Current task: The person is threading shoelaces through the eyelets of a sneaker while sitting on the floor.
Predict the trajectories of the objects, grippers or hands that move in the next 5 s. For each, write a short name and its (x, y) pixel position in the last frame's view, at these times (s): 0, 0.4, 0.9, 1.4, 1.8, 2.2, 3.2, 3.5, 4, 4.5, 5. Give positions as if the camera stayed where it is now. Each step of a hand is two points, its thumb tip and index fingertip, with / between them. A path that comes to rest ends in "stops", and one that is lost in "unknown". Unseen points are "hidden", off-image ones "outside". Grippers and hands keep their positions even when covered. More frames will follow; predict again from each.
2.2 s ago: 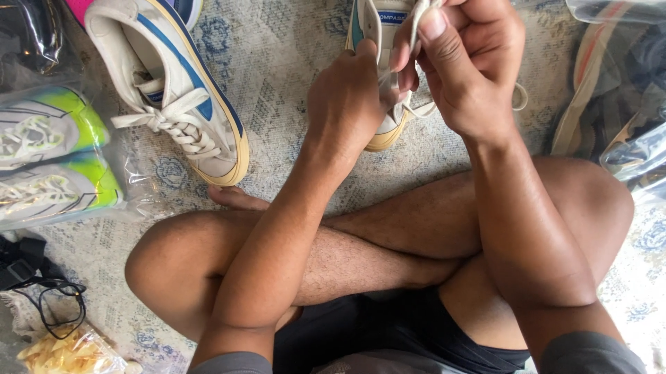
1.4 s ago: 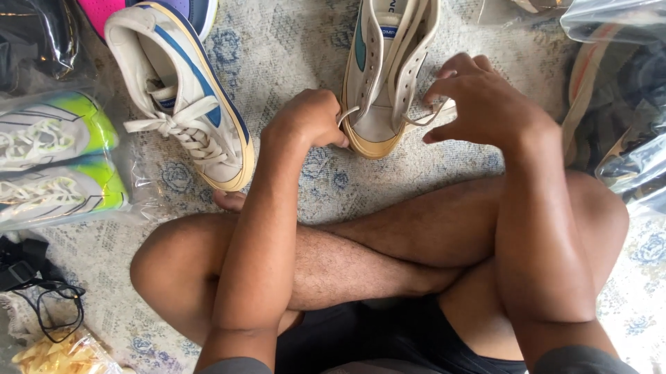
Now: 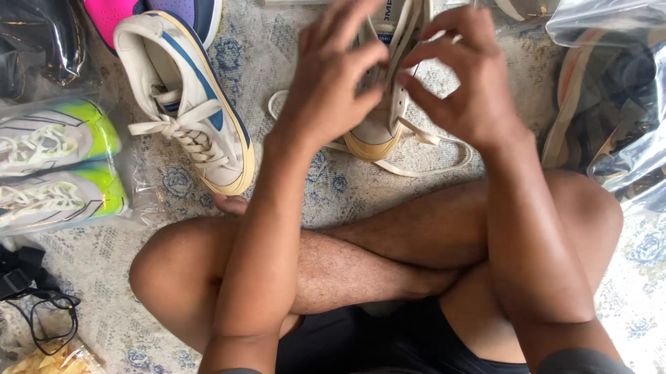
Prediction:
white flat shoelace: (406, 130) (393, 66) (396, 60) (401, 52) (396, 41) (395, 39) (392, 86) (388, 87) (379, 98) (373, 96) (356, 110)
left hand: (379, 76)/(377, 68) (350, 92)/(358, 82) (369, 89)/(373, 100) (377, 67)/(372, 83) (382, 43)/(382, 43) (394, 46)/(393, 47) (342, 104)/(341, 101) (351, 120)/(350, 110) (341, 108)/(348, 114) (342, 116)/(347, 111) (317, 110)/(315, 110)
right hand: (405, 75)/(409, 67) (384, 100)/(409, 78) (382, 93)/(401, 95) (393, 76)/(404, 78) (404, 45)/(409, 45) (400, 46)/(407, 42) (385, 100)/(382, 98) (384, 105)/(383, 101) (371, 107)/(382, 101) stops

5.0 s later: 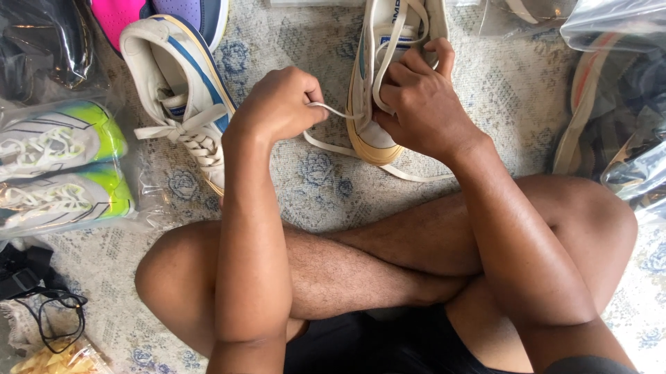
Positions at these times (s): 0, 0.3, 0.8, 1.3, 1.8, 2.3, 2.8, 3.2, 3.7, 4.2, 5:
white flat shoelace: (359, 116) (357, 120) (387, 116) (389, 117) (405, 118) (405, 118) (393, 98) (385, 109) (373, 106) stops
left hand: (320, 117)/(318, 116) (339, 134)/(339, 108) (333, 123)/(335, 108) (354, 93)/(350, 82) (387, 119)/(398, 114) (398, 121)/(406, 116) (403, 120)/(397, 120) (379, 117)/(390, 93) (359, 117)/(360, 112) (355, 121)/(361, 116) (359, 113)/(354, 114)
right hand: (375, 108)/(386, 102) (378, 112)/(384, 105) (409, 140)/(421, 125) (422, 123)/(427, 121) (410, 125)/(422, 122) (407, 125)/(423, 128) (411, 124)/(423, 127) (413, 145)/(423, 131) (385, 120)/(385, 119) (381, 113)/(390, 115) (372, 123)/(381, 117)

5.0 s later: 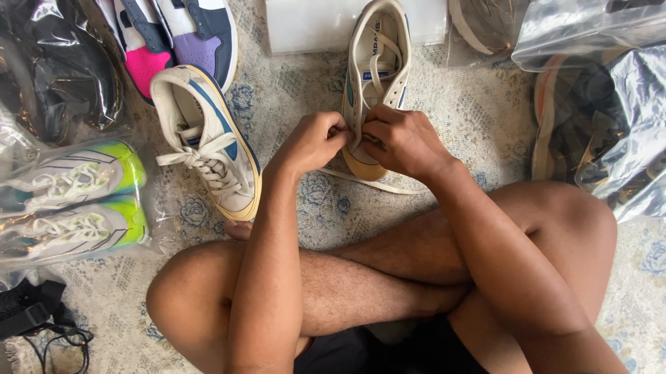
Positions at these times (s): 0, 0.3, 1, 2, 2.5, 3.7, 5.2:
white flat shoelace: (358, 130) (358, 130) (357, 133) (356, 134) (369, 133) (399, 146) (402, 155)
left hand: (350, 135)/(346, 138) (343, 144)/(340, 135) (352, 136)/(349, 130) (360, 142)/(344, 129) (355, 147)/(373, 91) (344, 149)/(342, 129) (325, 131)/(327, 119)
right hand: (362, 143)/(369, 138) (356, 132)/(367, 137) (360, 139)/(374, 135) (367, 143)/(382, 141) (380, 133)/(377, 129) (357, 203)/(360, 188) (519, 168)/(521, 181)

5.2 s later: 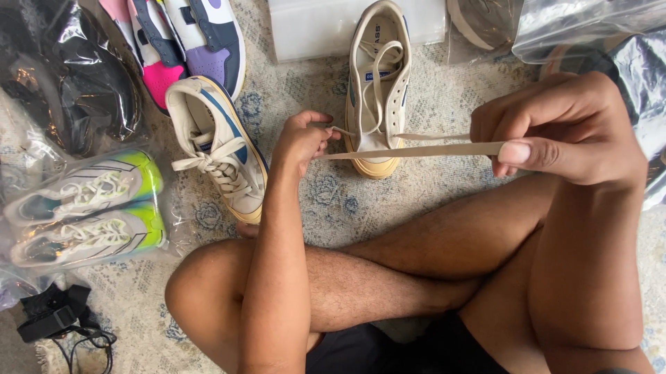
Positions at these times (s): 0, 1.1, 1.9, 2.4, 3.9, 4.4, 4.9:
white flat shoelace: (401, 152) (384, 157) (367, 162) (407, 160) (361, 174) (315, 171) (318, 168)
left hand: (328, 133)/(331, 121) (353, 147)/(351, 138) (351, 138)/(349, 135) (361, 112)/(358, 117) (318, 165)/(330, 188) (377, 141)/(383, 123) (390, 136)/(398, 130)
right hand: (508, 157)/(511, 170) (422, 147)/(448, 160) (388, 138)/(375, 116) (465, 123)/(452, 83) (405, 149)/(399, 146) (404, 140)/(404, 137) (405, 130)/(406, 146)

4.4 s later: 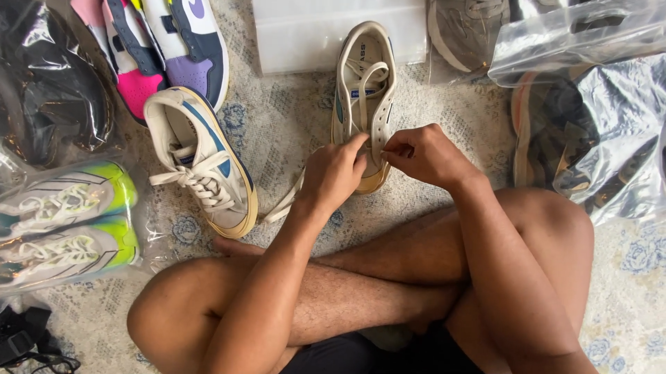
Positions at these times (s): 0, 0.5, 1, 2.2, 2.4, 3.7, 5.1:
white flat shoelace: (302, 187) (303, 184) (307, 176) (371, 164) (368, 171) (369, 166) (356, 161)
left hand: (363, 158)/(368, 140) (375, 153)/(382, 147) (374, 151)/(365, 148) (362, 170)/(362, 178) (352, 176)/(354, 184) (338, 171)/(337, 183) (336, 165)/(341, 161)
right hand: (389, 158)/(389, 154) (388, 147)/(390, 162) (387, 157)/(388, 158) (391, 160)/(371, 143) (381, 172)/(366, 161) (407, 162)/(405, 152) (352, 173)/(352, 157)

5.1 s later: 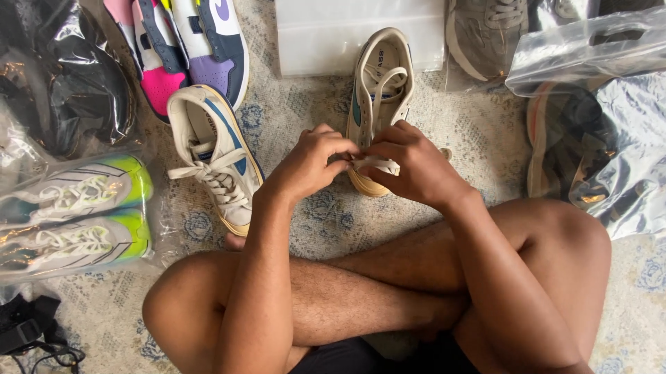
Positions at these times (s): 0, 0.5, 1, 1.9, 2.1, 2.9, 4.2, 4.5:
white flat shoelace: (369, 163) (364, 165) (364, 167) (366, 167) (369, 168) (368, 173) stops
left hand: (349, 166)/(353, 162) (352, 159)/(358, 153) (348, 159)/(359, 148) (359, 166)/(361, 165) (355, 164)/(356, 165) (355, 160)/(355, 164) (353, 156)/(347, 160) (354, 155)/(344, 161)
right hand: (366, 174)/(366, 158) (372, 171)/(377, 170) (379, 175)/(383, 176) (378, 174)/(380, 175) (378, 175)/(382, 177) (383, 184)/(387, 189) (387, 152)/(380, 150) (379, 152)/(370, 147)

